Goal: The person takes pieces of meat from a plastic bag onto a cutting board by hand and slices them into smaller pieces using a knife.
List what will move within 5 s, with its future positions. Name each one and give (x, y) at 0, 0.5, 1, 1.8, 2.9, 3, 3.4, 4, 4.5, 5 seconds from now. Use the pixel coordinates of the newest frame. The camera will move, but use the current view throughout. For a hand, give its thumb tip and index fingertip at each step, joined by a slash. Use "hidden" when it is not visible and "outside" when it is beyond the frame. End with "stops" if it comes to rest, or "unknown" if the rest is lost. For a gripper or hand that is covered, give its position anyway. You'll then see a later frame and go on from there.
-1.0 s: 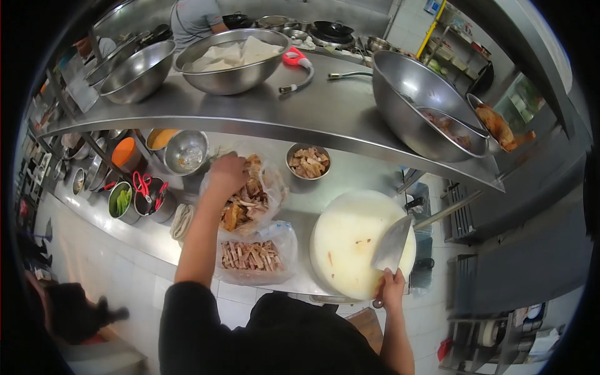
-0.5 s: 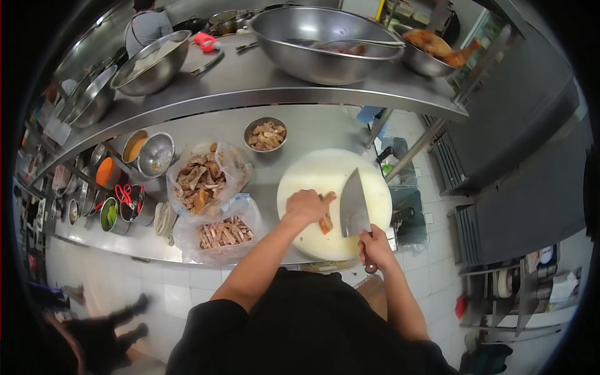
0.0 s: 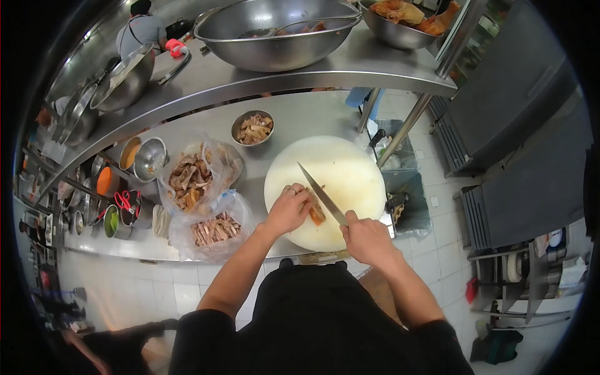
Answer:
broad kitchen knife with brown handle: (327, 201) (313, 185) (312, 187) (322, 188) (310, 195) (310, 195) (342, 197) (377, 203) (343, 211) (337, 223)
long piece of meat with orange-brown skin: (315, 208) (314, 209) (313, 210) (313, 210) (312, 212) (310, 212) (300, 214) (285, 197) stops
pale sliced meat strips: hidden hidden hidden hidden (322, 191) (322, 191) (332, 196) (347, 204) stops
left hand: (307, 206)/(308, 201) (306, 202)/(308, 198) (304, 203)/(307, 200) (304, 204)/(305, 202) (301, 204)/(304, 202) (301, 204)/(303, 202) (296, 212)/(301, 208) (342, 207)/(338, 192) (326, 220)/(324, 213) (324, 224)/(326, 221)
right hand: (345, 230)/(353, 224) (337, 209)/(340, 207) (335, 206)/(341, 204) (336, 210)/(345, 211) (332, 214)/(339, 214) (329, 213)/(336, 211) (350, 209)/(353, 217) (385, 217)/(385, 225) (362, 227)/(367, 227) (362, 244)/(365, 240)

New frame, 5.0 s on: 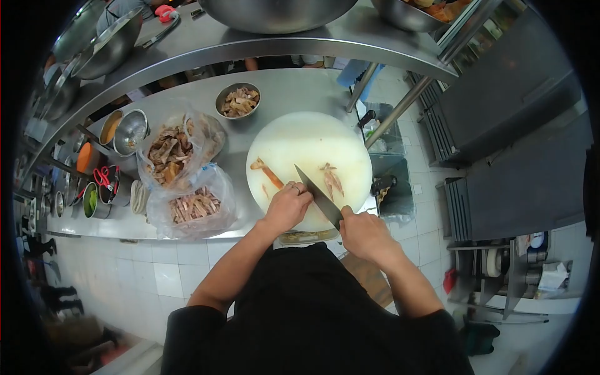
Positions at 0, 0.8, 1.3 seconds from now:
broad kitchen knife with brown handle: (322, 202) (364, 175) (372, 193)
left hand: (308, 202)/(309, 200) (314, 204)/(313, 186) (341, 190)/(335, 165)
right hand: (348, 226)/(351, 221) (372, 189)/(370, 194) (381, 206)/(378, 213)

